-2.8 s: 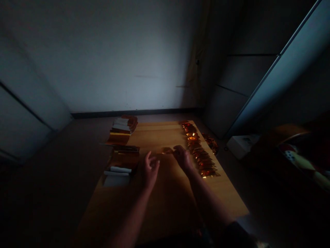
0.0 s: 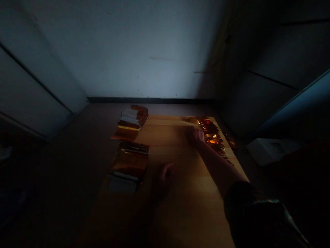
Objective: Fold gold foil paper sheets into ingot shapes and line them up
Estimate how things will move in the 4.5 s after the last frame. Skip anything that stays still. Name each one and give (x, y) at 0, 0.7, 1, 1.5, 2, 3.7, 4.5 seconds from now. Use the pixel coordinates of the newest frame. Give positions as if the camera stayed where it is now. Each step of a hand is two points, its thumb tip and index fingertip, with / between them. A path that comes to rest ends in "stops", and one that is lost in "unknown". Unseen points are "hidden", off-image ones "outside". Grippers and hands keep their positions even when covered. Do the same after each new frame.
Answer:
folded gold foil ingot: (191, 120) (187, 124) (185, 126) (173, 164) (174, 168) (173, 171) (168, 171)
left hand: (171, 171)/(172, 165) (170, 171)/(172, 166) (170, 170)/(171, 164) (170, 163)/(170, 161) (167, 168)/(170, 170) (167, 175)/(171, 173) (164, 183)/(169, 172)

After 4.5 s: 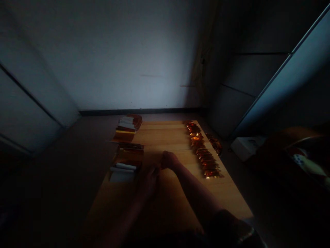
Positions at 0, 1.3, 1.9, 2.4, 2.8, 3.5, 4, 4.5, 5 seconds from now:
folded gold foil ingot: (160, 166) (161, 164) (165, 164) (167, 164) (166, 164) (166, 164) (167, 163) (167, 162) (168, 157)
left hand: (157, 175)/(161, 166) (160, 167)/(158, 163) (159, 165)/(161, 162) (162, 162)/(161, 161) (162, 162)/(160, 161) (161, 167)/(163, 157) (162, 163)/(163, 159) (163, 162)/(162, 156) (161, 160)/(162, 159)
right hand: (161, 164)/(162, 158) (166, 163)/(166, 161) (169, 163)/(169, 165) (170, 164)/(170, 164) (170, 164)/(169, 163) (171, 162)/(168, 164) (173, 160)/(170, 163) (173, 160)/(171, 163) (176, 156)/(173, 154)

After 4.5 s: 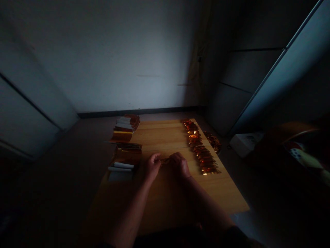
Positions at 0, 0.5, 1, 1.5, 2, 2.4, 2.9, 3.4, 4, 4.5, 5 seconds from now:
folded gold foil ingot: (164, 161) (166, 156) (172, 134) (175, 124) stops
gold foil sheet with white back: hidden hidden hidden hidden hidden hidden hidden (129, 159) (128, 159) (133, 155) (152, 159)
left hand: (161, 161)/(161, 154) (159, 158)/(160, 158) (165, 137)/(166, 138) (169, 127)/(170, 128) (170, 127)/(171, 125) (174, 139)/(174, 136) (144, 159)/(140, 156) (138, 166)/(137, 168) (135, 165)/(135, 169) (132, 159)/(134, 161) unknown
right hand: (171, 158)/(169, 161) (174, 154)/(170, 153) (177, 168)/(174, 168) (176, 170)/(172, 169) (176, 171)/(172, 169) (177, 169)/(173, 169) (177, 167)/(175, 168) (178, 167)/(175, 168) (178, 168)/(175, 169) (177, 167)/(175, 168) (174, 167)/(173, 167)

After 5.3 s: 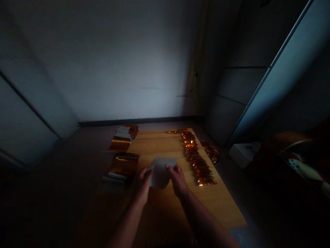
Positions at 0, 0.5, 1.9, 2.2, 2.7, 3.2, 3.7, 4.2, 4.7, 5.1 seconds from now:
gold foil sheet with white back: (161, 172) (160, 184) (167, 185) (167, 179) (162, 176) stops
left hand: (153, 168)/(153, 169) (151, 172)/(154, 169) (165, 180)/(166, 172) (161, 178)/(165, 175) (152, 172)/(159, 166) (155, 176)/(159, 169) (156, 175)/(160, 175) (156, 176)/(160, 177) (160, 178)/(160, 177) (159, 181)/(160, 175)
right hand: (168, 166)/(165, 164) (163, 171)/(162, 163) (177, 195)/(170, 191) (173, 181)/(171, 181) (169, 171)/(169, 173) (170, 169)/(170, 171) stops

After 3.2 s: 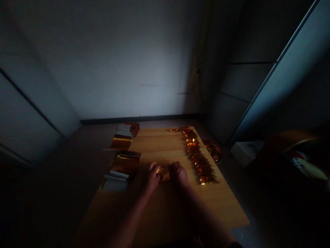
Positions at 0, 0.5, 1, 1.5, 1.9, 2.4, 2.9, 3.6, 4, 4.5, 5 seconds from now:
left hand: (156, 174)/(161, 167) (158, 173)/(161, 173) (158, 174)/(161, 175) (161, 176)/(162, 175) (160, 179)/(162, 173) (160, 175)/(164, 169) (161, 174)/(163, 168) stops
right hand: (171, 167)/(171, 169) (171, 167)/(172, 168) (172, 168)/(172, 168) (172, 168)/(172, 167) (171, 168)/(171, 168) (168, 173)/(170, 161) (170, 173)/(171, 164) (170, 175)/(170, 165) (177, 172)/(172, 163) (172, 174)/(171, 164) (172, 174)/(170, 167)

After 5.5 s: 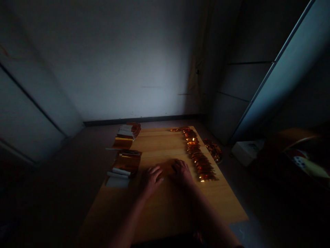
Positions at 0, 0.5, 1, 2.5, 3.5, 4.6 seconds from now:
left hand: (160, 177)/(163, 171) (160, 177)/(164, 170) (161, 178)/(164, 169) (159, 166)/(159, 160) (158, 167)/(160, 168) (157, 169)/(160, 168)
right hand: (171, 175)/(171, 166) (172, 176)/(171, 169) (172, 174)/(171, 169) (173, 165)/(172, 162) (174, 165)/(173, 167) (177, 166)/(174, 166)

